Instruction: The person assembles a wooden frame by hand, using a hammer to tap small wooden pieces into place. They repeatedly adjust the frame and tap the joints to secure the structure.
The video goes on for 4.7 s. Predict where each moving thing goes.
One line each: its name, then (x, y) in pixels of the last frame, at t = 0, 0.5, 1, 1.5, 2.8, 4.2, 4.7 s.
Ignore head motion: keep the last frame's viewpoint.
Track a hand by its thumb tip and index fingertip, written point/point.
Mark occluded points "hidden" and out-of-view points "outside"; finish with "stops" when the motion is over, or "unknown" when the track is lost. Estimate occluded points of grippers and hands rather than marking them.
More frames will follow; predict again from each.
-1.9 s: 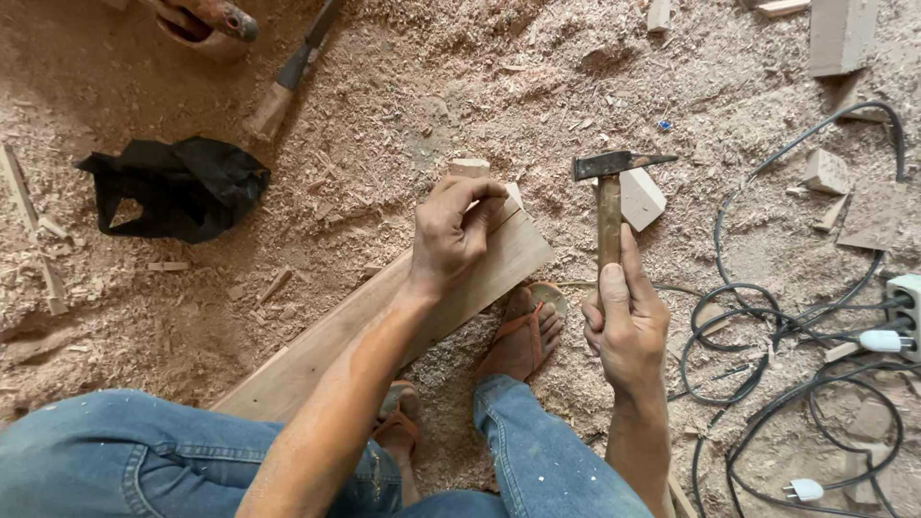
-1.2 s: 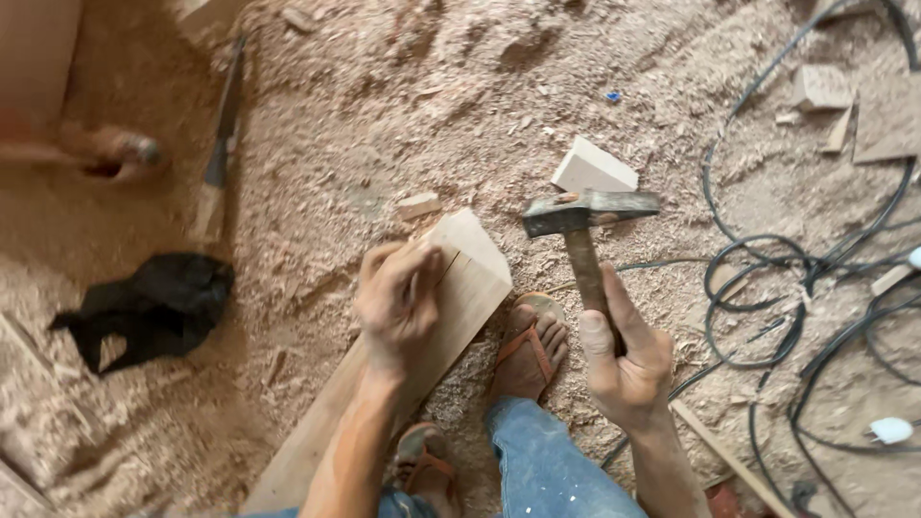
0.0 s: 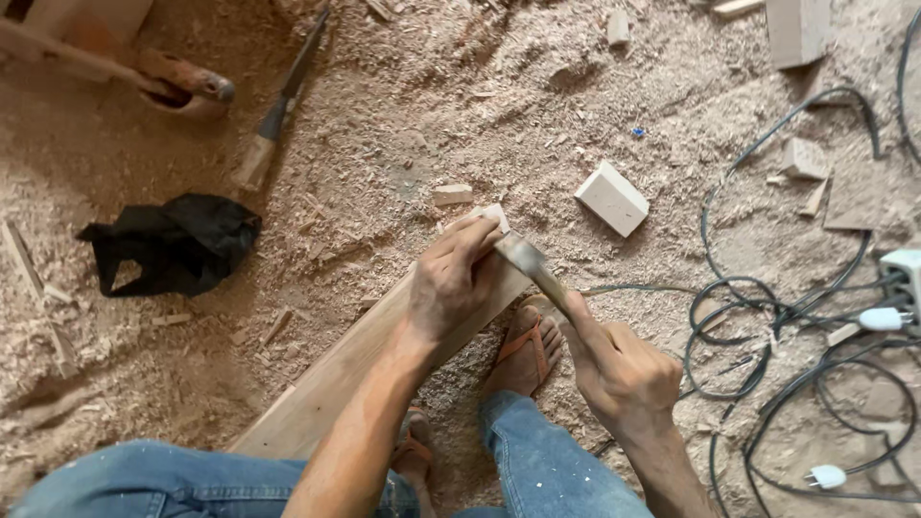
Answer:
hammer with wooden handle: (550, 285) (627, 309) (569, 300) (584, 306) (550, 261) (645, 296) (645, 300)
long wooden frame: (328, 391) (326, 401) (329, 397) (324, 407) (331, 401) (368, 385) (359, 387)
left hand: (502, 249)/(495, 217) (487, 249)/(482, 215) (464, 244)/(461, 213) (468, 239)/(469, 212) (223, 262)/(197, 267) (558, 275)/(556, 268) (557, 275)/(557, 255)
right hand: (568, 335)/(579, 298) (618, 352)/(631, 311) (594, 343)/(595, 318) (576, 322)/(579, 287) (555, 313)/(568, 269) (630, 350)/(658, 316) (632, 356)/(665, 320)

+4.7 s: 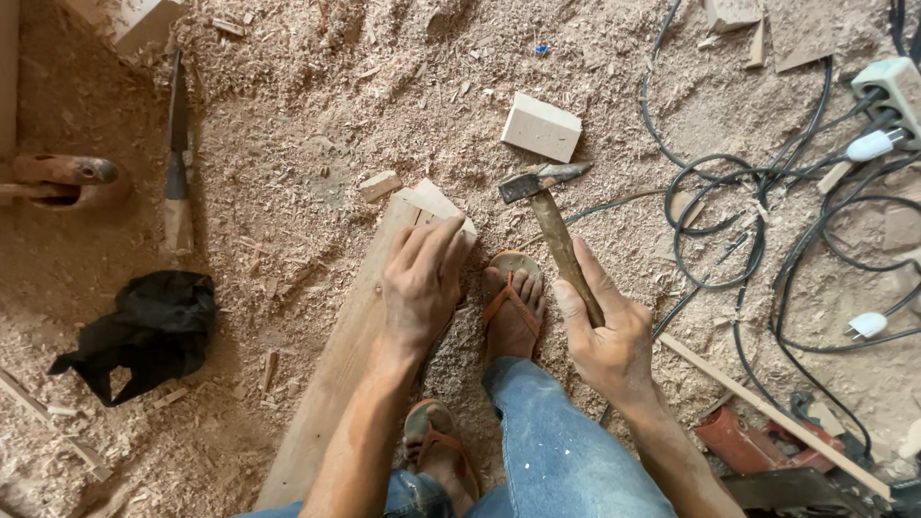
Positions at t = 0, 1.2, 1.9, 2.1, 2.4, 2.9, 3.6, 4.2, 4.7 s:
hammer with wooden handle: (554, 230) (565, 234) (506, 267) (546, 318) (617, 374) (545, 276) (511, 256) (516, 259) (499, 259)
long wooden frame: (319, 417) (316, 413) (308, 427) (306, 427) (301, 440) (310, 460) (300, 433) (286, 409) (276, 404)
left hand: (464, 240)/(455, 220) (450, 241)/(447, 230) (462, 247)/(454, 226) (471, 254)/(461, 234) (431, 249)/(426, 224) (395, 260)/(385, 236) (396, 245)/(381, 217) (366, 362)/(313, 278) (277, 340)/(271, 265)
right hand: (562, 290)/(579, 243) (570, 292)/(589, 249) (535, 310)/(531, 277) (538, 311)/(522, 285) (552, 327)/(539, 302) (550, 303)/(533, 272) (531, 273)/(530, 242) (519, 296)/(527, 258) (505, 291)/(511, 256)

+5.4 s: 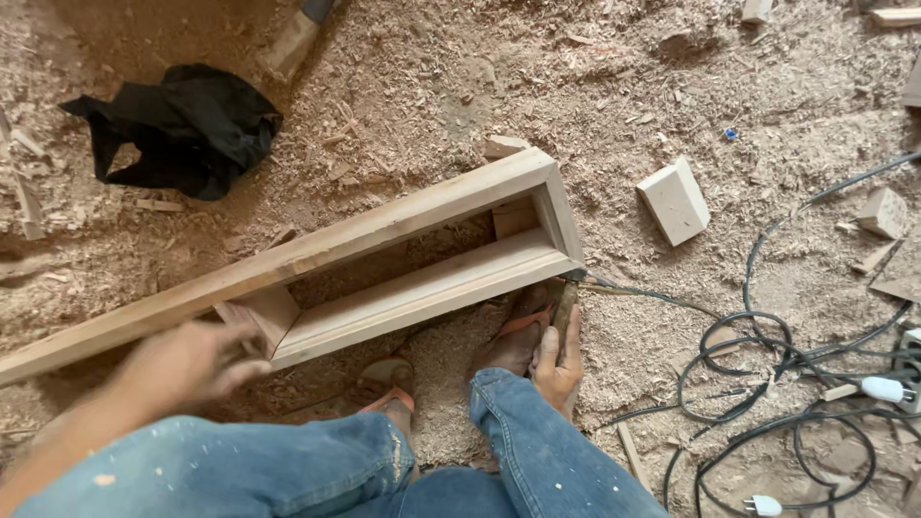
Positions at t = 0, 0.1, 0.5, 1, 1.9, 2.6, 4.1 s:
hammer with wooden handle: (567, 302) (564, 303) (557, 301) (555, 305) (569, 259) (540, 258) (538, 261)
long wooden frame: (281, 309) (275, 307) (260, 315) (265, 333) (261, 305) stops
left hand: (267, 366)/(254, 332) (278, 373)/(253, 337) (246, 367)/(250, 332) (212, 339)/(201, 321) (181, 242)/(175, 227) (183, 153)/(180, 143) (453, 186)/(454, 173)
right hand: (548, 335)/(571, 306) (548, 336)/(571, 307) (544, 330)/(568, 301) (540, 336)/(564, 308) (548, 295)/(573, 264) (526, 292)/(548, 261) (517, 294)/(545, 261)

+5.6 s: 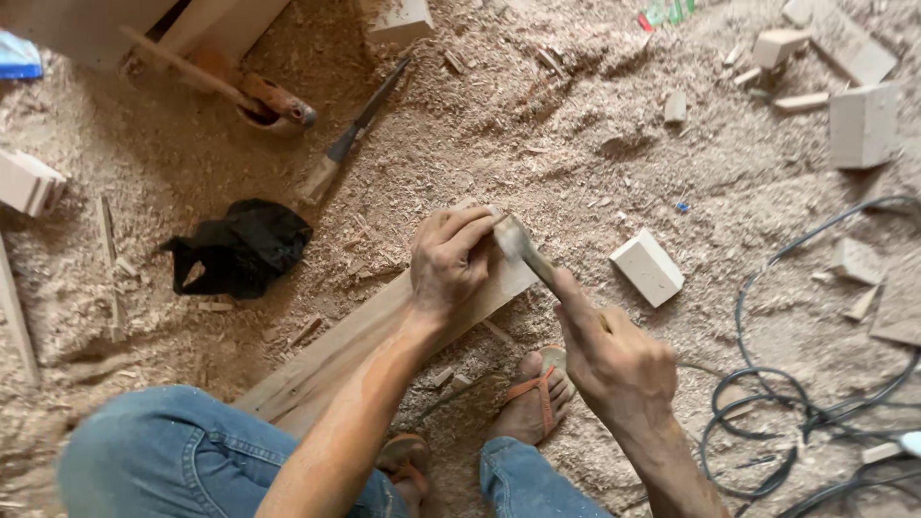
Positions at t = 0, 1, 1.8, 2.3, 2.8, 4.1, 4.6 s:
hammer with wooden handle: (540, 268) (545, 264) (545, 263) (539, 257) (528, 255) (614, 254) (621, 252)
long wooden frame: (309, 386) (297, 399) (304, 388) stops
left hand: (495, 233)/(495, 221) (452, 233)/(454, 207) (385, 215)/(390, 207) (258, 250)/(246, 245) (249, 243)/(234, 247) (250, 245)/(236, 249) (290, 222)/(286, 218)
right hand: (569, 322)/(568, 279) (584, 311)/(579, 279) (555, 306)/(562, 262) (547, 305)/(549, 260) (540, 303)/(546, 258) (594, 300)/(624, 263) (595, 301)/(627, 259)

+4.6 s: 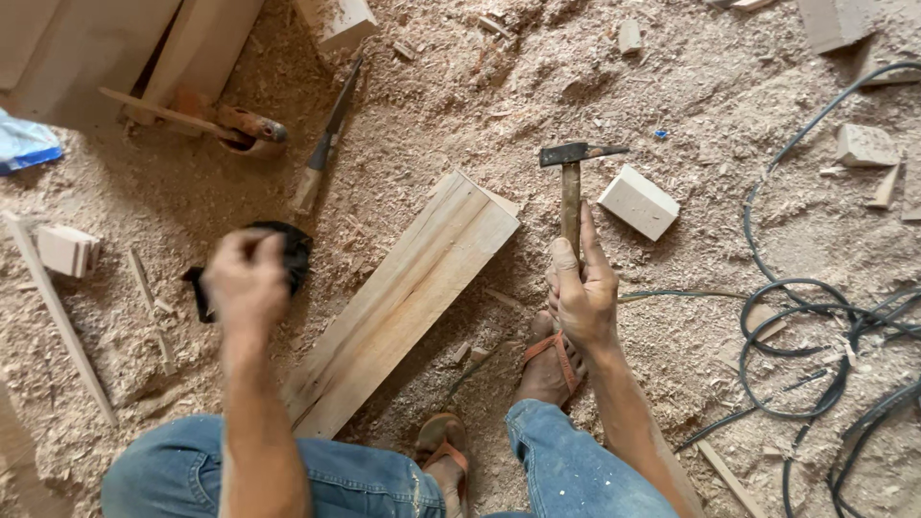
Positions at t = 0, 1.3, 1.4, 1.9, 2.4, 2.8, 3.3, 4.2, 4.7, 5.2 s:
hammer with wooden handle: (571, 197) (581, 220) (577, 227) (532, 263) (524, 247) (540, 242) (533, 247) (544, 310) stops
long wooden frame: (319, 396) (329, 377) (328, 378) (323, 385) (316, 392) (314, 395) (316, 386) (298, 368) (301, 359) (293, 375)
left hand: (277, 251)/(275, 250) (494, 221)/(491, 213) (494, 223)/(489, 213) (496, 230)/(493, 216) (467, 229)/(459, 201) (442, 227)/(441, 198) (454, 227)/(448, 202) (376, 291)/(370, 213) (364, 269)/(369, 226) (298, 350)/(316, 289)
right hand: (559, 249)/(580, 202) (575, 276)/(597, 226) (576, 283)/(597, 233) (555, 302)/(554, 266) (561, 285)/(552, 250) (561, 288)/(555, 250) (557, 284)/(547, 248) (544, 339)/(555, 306) stops

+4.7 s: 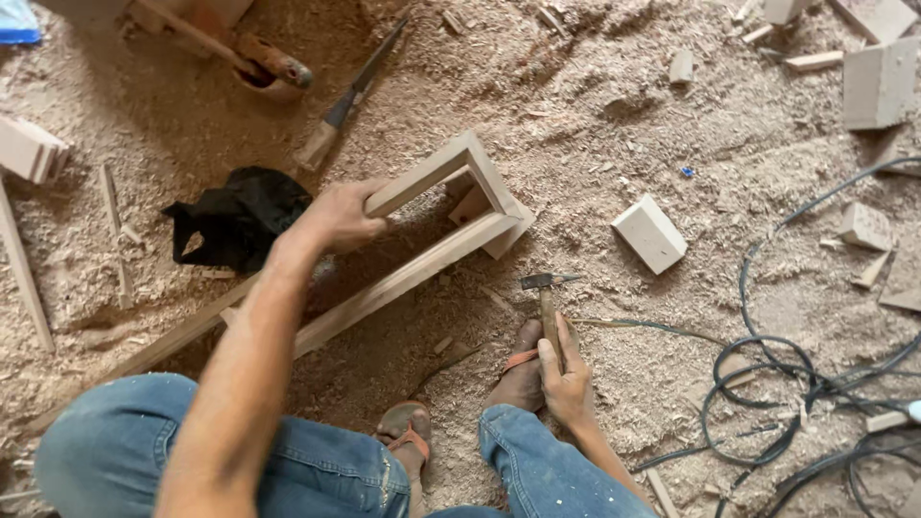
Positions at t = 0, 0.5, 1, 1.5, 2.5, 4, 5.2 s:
hammer with wooden handle: (547, 311) (548, 309) (549, 309) (547, 300) (589, 304) (582, 290) (582, 290)
long wooden frame: (288, 317) (271, 330) (201, 227) (46, 253) (287, 347) (347, 281) (328, 315)
short mitred wooden end piece: outside outside outside outside hidden outside (517, 209)
left hand: (374, 235)/(388, 190) (282, 304)/(312, 243) (207, 223)/(172, 121) outside (246, 384)/(264, 376) outside (494, 288)/(492, 172)
right hand: (543, 347)/(558, 315) (543, 344)/(558, 313) (546, 345)/(557, 311) (544, 335)/(558, 304) (603, 316)/(617, 295) (609, 241)/(610, 224) (536, 230)/(542, 207)

